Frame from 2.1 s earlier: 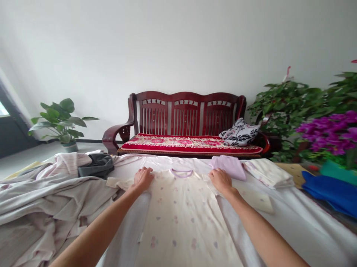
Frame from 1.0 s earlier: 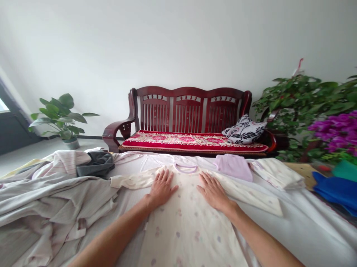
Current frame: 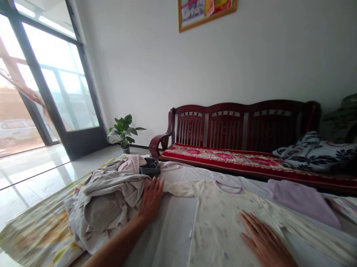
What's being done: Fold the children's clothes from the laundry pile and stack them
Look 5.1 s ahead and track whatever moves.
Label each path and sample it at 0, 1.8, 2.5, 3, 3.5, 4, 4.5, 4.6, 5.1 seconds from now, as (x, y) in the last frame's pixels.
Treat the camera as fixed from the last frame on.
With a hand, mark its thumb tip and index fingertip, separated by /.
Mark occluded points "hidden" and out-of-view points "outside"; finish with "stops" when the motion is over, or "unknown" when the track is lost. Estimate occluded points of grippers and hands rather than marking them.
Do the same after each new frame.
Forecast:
left hand: (157, 192)/(164, 179) (167, 184)/(166, 181) (163, 182)/(163, 180) (194, 192)/(195, 185) (179, 197)/(174, 187) (196, 192)/(194, 185) (200, 196)/(196, 185) stops
right hand: (243, 238)/(238, 217) (242, 237)/(239, 216) (242, 236)/(239, 217) (242, 237)/(238, 217) (242, 237)/(238, 217) (241, 235)/(238, 216) (269, 222)/(265, 208) (277, 225)/(273, 212) (338, 248)/(340, 238)

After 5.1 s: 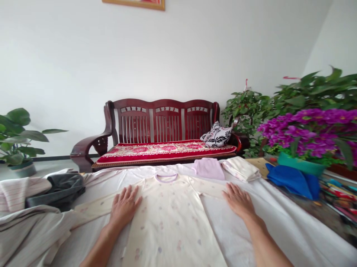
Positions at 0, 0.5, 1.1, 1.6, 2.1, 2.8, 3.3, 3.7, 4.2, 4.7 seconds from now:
left hand: (139, 198)/(137, 187) (137, 198)/(135, 188) (138, 198)/(136, 189) (138, 195)/(141, 193) (161, 188)/(160, 186) (151, 182)/(153, 177) (170, 186)/(173, 178) (175, 213)/(170, 190) (176, 191)/(177, 192) (183, 193)/(177, 181)
right hand: (225, 192)/(226, 185) (239, 189)/(243, 191) (187, 169)/(186, 166) (201, 181)/(200, 179) (200, 183)/(196, 183) (193, 191)/(189, 181) (189, 190)/(185, 180) (186, 193)/(183, 182) (183, 197)/(179, 187) (182, 191)/(179, 182)

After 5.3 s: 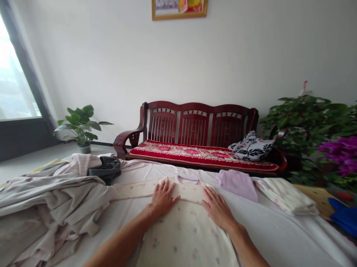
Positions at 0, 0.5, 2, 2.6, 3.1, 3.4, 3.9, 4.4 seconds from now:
left hand: (179, 196)/(175, 183) (132, 183)/(134, 181) (157, 184)/(160, 180) (166, 190)/(168, 182) (170, 194)/(171, 185) (172, 185)/(172, 177) (173, 188)/(173, 178) (183, 199)/(182, 185)
right hand: (203, 201)/(203, 189) (204, 201)/(202, 190) (196, 195)/(194, 195) (207, 182)/(206, 182) (212, 190)/(211, 185) (214, 192)/(213, 185) (215, 193)/(215, 186) (196, 202)/(195, 190)

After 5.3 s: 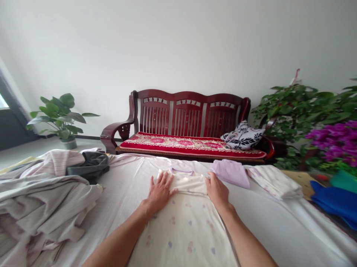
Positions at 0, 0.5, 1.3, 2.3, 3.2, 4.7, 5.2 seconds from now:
left hand: (177, 188)/(173, 175) (172, 186)/(172, 175) (187, 205)/(191, 191) (187, 211)/(194, 192) (189, 196)/(188, 182) (130, 263)/(139, 250) (140, 243)/(142, 244)
right hand: (207, 177)/(207, 174) (206, 194)/(200, 198) (209, 180)/(202, 178) (199, 191)/(193, 194) (191, 190)/(186, 179) unknown

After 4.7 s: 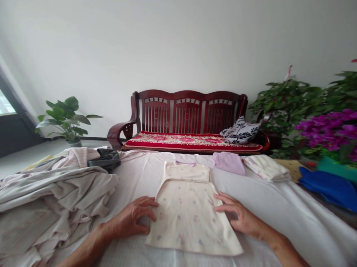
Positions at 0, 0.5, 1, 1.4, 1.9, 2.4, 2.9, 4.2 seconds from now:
cream patterned child's shirt with lilac collar: (189, 204) (188, 203) (187, 186) (187, 186) (187, 185) (188, 185) (187, 186) (188, 172)
left hand: (148, 230)/(155, 222) (156, 215)/(157, 217) (159, 193)/(158, 182) (156, 194)/(161, 187) (155, 195)/(160, 188) (156, 202)/(162, 196) (154, 200)/(163, 193) (164, 160)/(164, 163)

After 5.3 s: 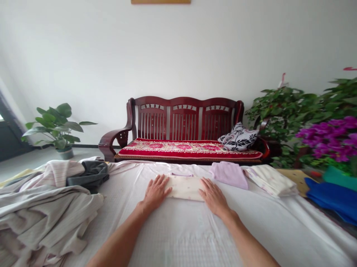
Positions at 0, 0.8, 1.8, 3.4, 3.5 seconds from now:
cream patterned child's shirt with lilac collar: (185, 188) (184, 188) (184, 188) (192, 185) hidden
left hand: (170, 188)/(169, 178) (157, 196)/(165, 186) (171, 188)/(170, 177) (184, 170)/(181, 170) unknown
right hand: (200, 190)/(199, 180) (213, 200)/(202, 190) (197, 192)/(197, 180) (185, 192)/(182, 180) (188, 188)/(185, 178)

